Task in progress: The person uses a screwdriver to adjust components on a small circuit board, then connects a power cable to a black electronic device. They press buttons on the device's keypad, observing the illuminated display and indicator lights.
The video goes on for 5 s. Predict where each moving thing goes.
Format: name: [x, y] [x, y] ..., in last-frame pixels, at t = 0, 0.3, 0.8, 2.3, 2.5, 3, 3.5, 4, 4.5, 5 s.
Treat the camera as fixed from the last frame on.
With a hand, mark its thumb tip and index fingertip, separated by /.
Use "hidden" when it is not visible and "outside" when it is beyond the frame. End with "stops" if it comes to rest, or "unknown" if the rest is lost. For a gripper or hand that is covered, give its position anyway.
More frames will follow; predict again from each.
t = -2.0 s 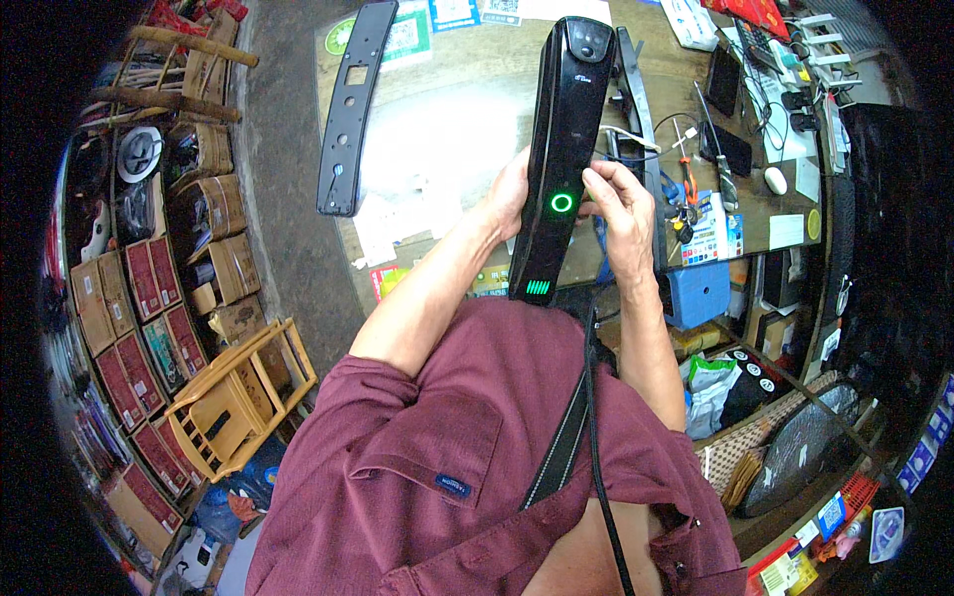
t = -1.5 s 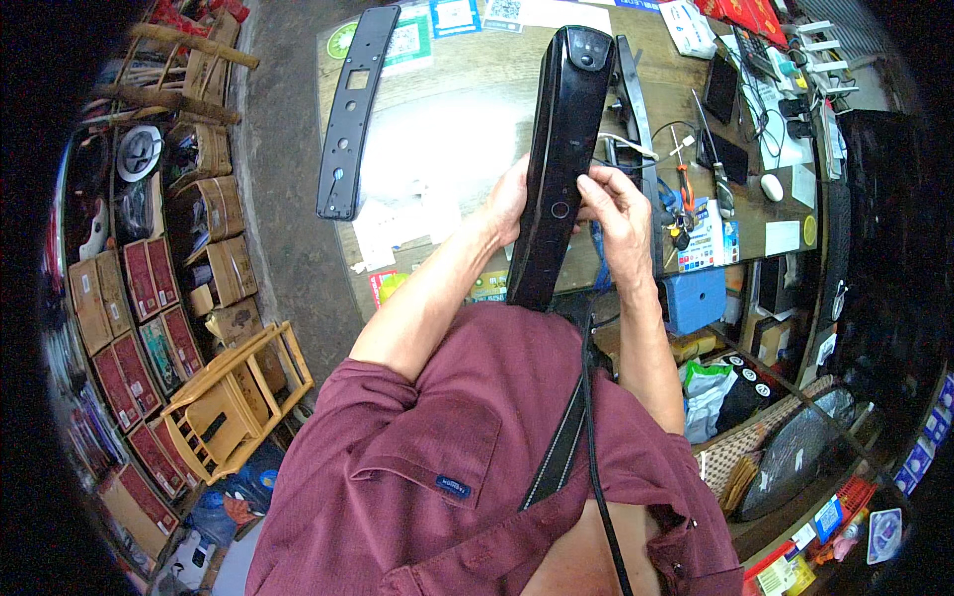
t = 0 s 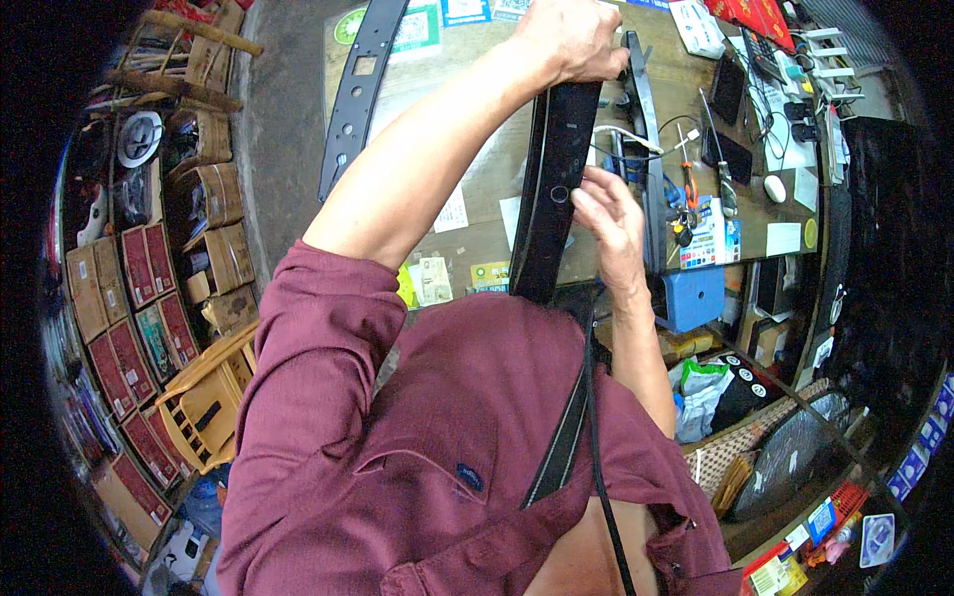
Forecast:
left hand: [628, 43]/[600, 33] [613, 41]/[588, 28] [592, 39]/[570, 28] [588, 41]/[568, 31] [589, 39]/[570, 29] [594, 42]/[576, 31] [595, 42]/[577, 31] [597, 40]/[580, 31] [597, 41]/[578, 31] [596, 41]/[572, 32]
right hand: [581, 197]/[581, 174] [589, 256]/[584, 250] [585, 286]/[586, 274] [591, 194]/[575, 184] [591, 195]/[577, 187] [594, 189]/[579, 181] [570, 159]/[578, 147] [581, 145]/[579, 144] [590, 147]/[583, 146] [594, 146]/[582, 144]

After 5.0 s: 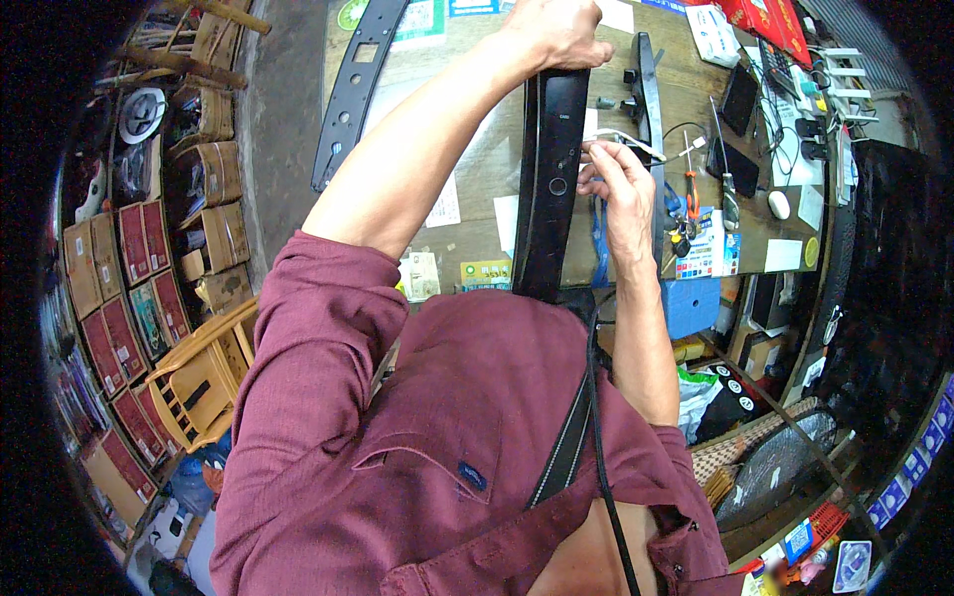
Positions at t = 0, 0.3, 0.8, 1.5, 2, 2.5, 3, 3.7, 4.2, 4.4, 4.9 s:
left hand: [606, 41]/[581, 29] [605, 40]/[580, 31] [603, 37]/[578, 29] [609, 39]/[580, 29] [609, 37]/[580, 29] [612, 38]/[582, 29] [611, 39]/[583, 30] [614, 41]/[588, 29] [618, 40]/[588, 30] [626, 44]/[595, 32] [627, 57]/[601, 36]
right hand: [595, 149]/[583, 146] [589, 140]/[582, 139] [577, 115]/[577, 129] [595, 145]/[581, 151] [574, 125]/[575, 142] [555, 131]/[568, 144] [565, 132]/[569, 143] [610, 102]/[583, 139] [613, 127]/[609, 124] [514, 163]/[519, 150] [489, 211]/[501, 196]

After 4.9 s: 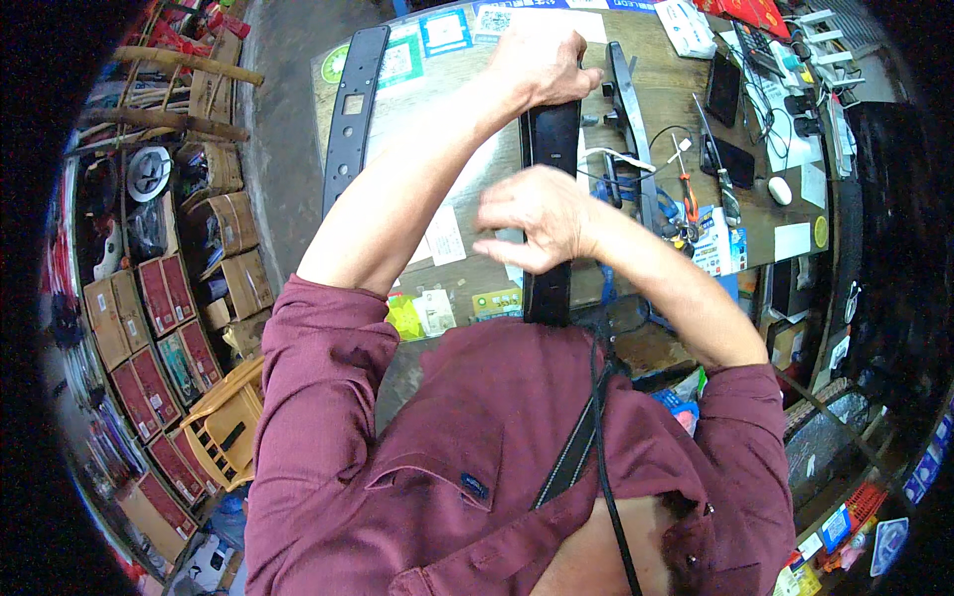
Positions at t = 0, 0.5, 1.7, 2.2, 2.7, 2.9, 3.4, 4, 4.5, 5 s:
right hand: [485, 251]/[494, 234] [564, 213]/[564, 211] [553, 186]/[574, 168] [574, 186]/[577, 168] [582, 202]/[572, 183] [569, 214]/[562, 192] [563, 221]/[559, 190] [577, 184]/[587, 161] [568, 120]/[593, 115] [559, 114]/[600, 115]

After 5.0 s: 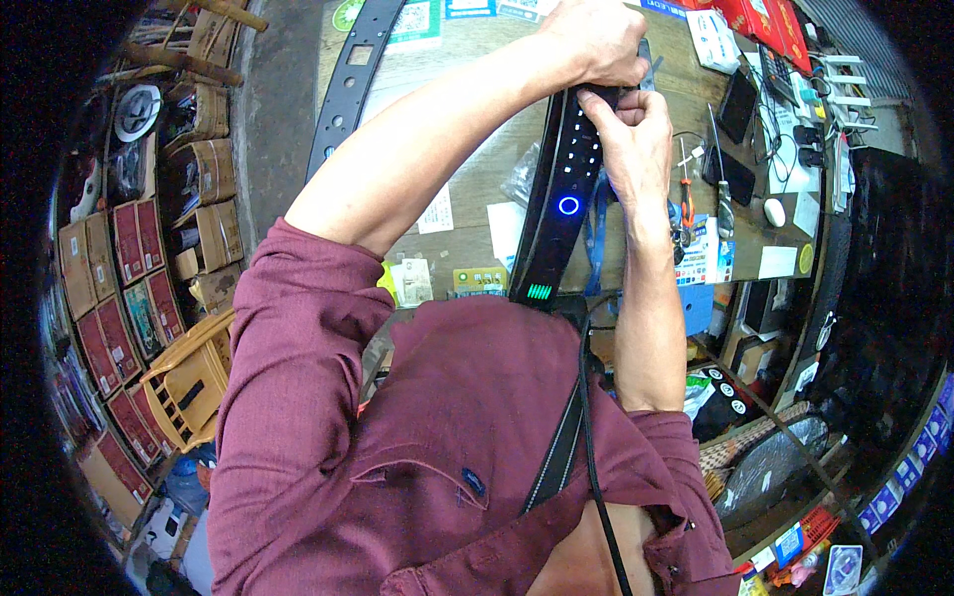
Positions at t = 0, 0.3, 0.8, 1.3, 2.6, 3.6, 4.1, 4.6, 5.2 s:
left hand: [640, 55]/[619, 47] [642, 49]/[624, 43] [641, 49]/[620, 43] [640, 49]/[618, 43] [648, 49]/[626, 43] [651, 50]/[621, 41] [651, 53]/[620, 42] [645, 53]/[619, 43] outside/[637, 27]
right hand: [581, 96]/[620, 105] [602, 102]/[614, 109] [590, 114]/[616, 106] [577, 126]/[614, 107] [595, 205]/[596, 166] [602, 235]/[596, 199] [601, 234]/[595, 198] [594, 233]/[594, 195] [586, 234]/[589, 192]

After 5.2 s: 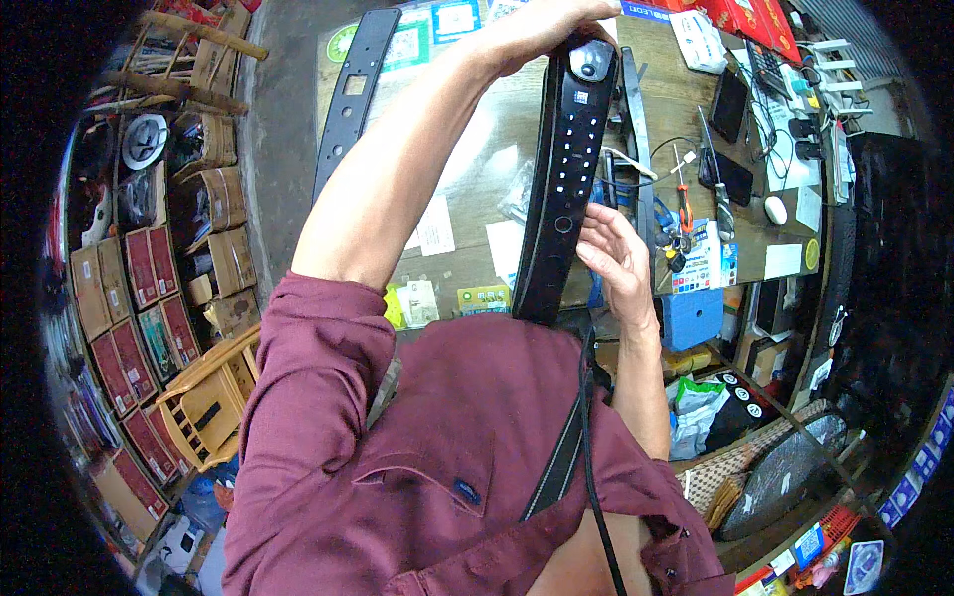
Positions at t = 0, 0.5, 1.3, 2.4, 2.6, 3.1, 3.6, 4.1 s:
left hand: [615, 7]/[615, 37] [589, 7]/[607, 38] [604, 18]/[628, 56] outside/[628, 64] outside/[623, 64] stops
right hand: [579, 248]/[582, 206] [568, 249]/[569, 207] [572, 248]/[563, 206] [556, 258]/[557, 208] [554, 258]/[556, 209] [556, 254]/[559, 206] [601, 202]/[606, 169] [607, 136]/[601, 131]

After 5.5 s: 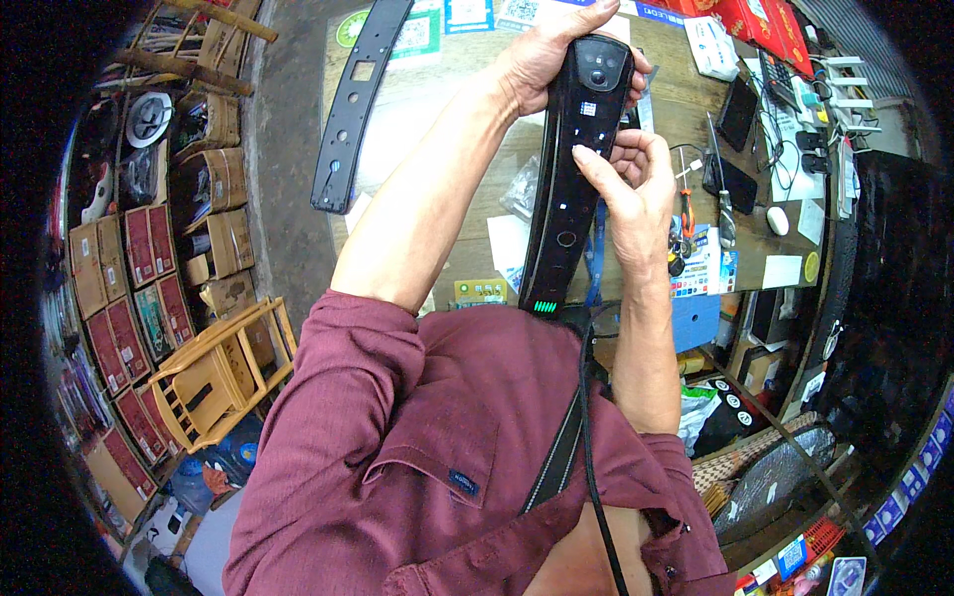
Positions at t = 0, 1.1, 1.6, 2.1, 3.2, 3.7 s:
left hand: outside/[646, 63] outside/[660, 61] outside/[658, 66] [625, 5]/[654, 70] stops
right hand: [576, 153]/[611, 137] [554, 229]/[557, 207] [551, 232]/[558, 202] [613, 204]/[629, 172] [540, 179]/[626, 124] [561, 173]/[630, 122]

